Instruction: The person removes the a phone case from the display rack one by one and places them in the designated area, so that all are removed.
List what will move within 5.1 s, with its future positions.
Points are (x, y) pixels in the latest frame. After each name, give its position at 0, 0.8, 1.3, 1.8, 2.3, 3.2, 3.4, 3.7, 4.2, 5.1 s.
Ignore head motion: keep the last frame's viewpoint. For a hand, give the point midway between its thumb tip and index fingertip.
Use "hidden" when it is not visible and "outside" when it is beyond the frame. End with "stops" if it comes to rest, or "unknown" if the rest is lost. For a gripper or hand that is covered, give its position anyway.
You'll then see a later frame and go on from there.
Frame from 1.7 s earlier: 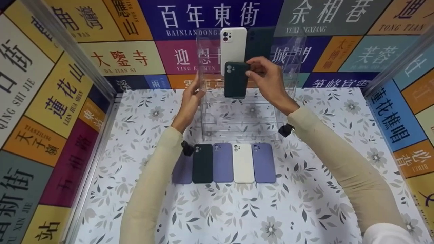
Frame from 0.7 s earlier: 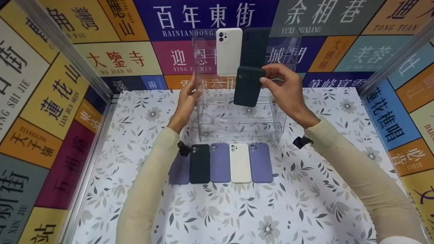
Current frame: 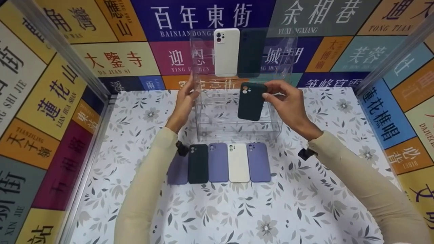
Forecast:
dark green phone case: (252, 102) (258, 112) (268, 115) (273, 122) (276, 130) (280, 142) (281, 144) (280, 147) (280, 153) (279, 161)
right hand: (267, 88) (275, 96) (285, 99) (290, 106) (294, 114) (296, 124) (296, 126) (295, 128) (293, 133) (290, 140)

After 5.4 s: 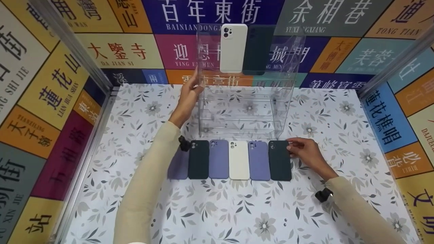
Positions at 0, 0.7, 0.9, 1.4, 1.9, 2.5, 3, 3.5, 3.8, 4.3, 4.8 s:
right hand: (291, 141) (290, 142) (289, 142) (290, 143) (289, 142) (297, 125) (299, 112) (295, 100) (294, 93) (291, 81) (290, 66)

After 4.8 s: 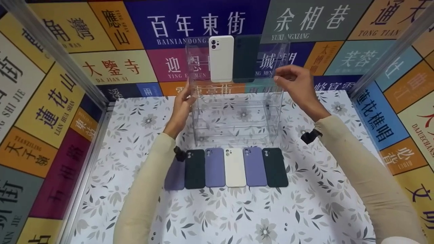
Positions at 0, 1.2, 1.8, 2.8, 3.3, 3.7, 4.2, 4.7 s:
dark green phone case: (246, 59) (246, 59) (246, 59) (246, 59) (248, 57) (255, 56) (257, 75) (260, 88)
right hand: (277, 72) (265, 50) (263, 42) (262, 41) (266, 40) (272, 37) (274, 56) (278, 70)

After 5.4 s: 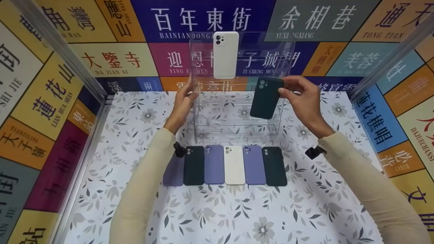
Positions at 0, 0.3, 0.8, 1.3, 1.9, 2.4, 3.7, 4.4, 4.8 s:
dark green phone case: (267, 98) (272, 98) (279, 101) (283, 106) (288, 114) (295, 123) (303, 145) (301, 156) (299, 160)
right hand: (285, 82) (290, 83) (298, 86) (303, 91) (307, 98) (313, 108) (320, 129) (313, 137) (310, 140)

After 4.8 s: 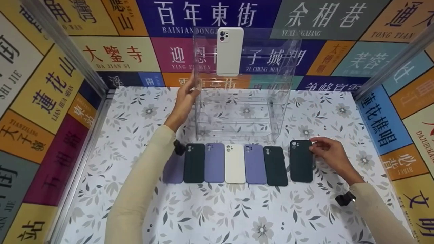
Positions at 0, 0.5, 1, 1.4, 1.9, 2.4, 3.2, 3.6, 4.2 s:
dark green phone case: (301, 161) (299, 162) (297, 164) (296, 165) (296, 165) (292, 166) stops
right hand: (313, 141) (310, 142) (308, 144) (305, 146) (305, 146) (302, 146) (310, 133) (314, 122) (311, 102)

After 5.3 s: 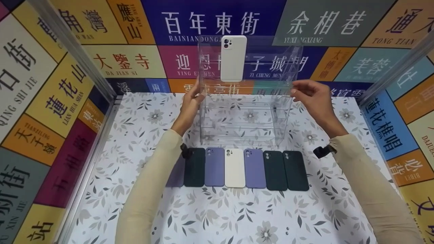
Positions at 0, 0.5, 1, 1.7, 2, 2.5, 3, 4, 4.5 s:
white phone case: (233, 59) (233, 59) (233, 59) (233, 59) (233, 59) (233, 59) (232, 58) (242, 53) (254, 63)
right hand: (295, 85) (288, 80) (277, 72) (267, 59) (262, 54) (255, 48) (248, 43) (259, 40) (273, 49)

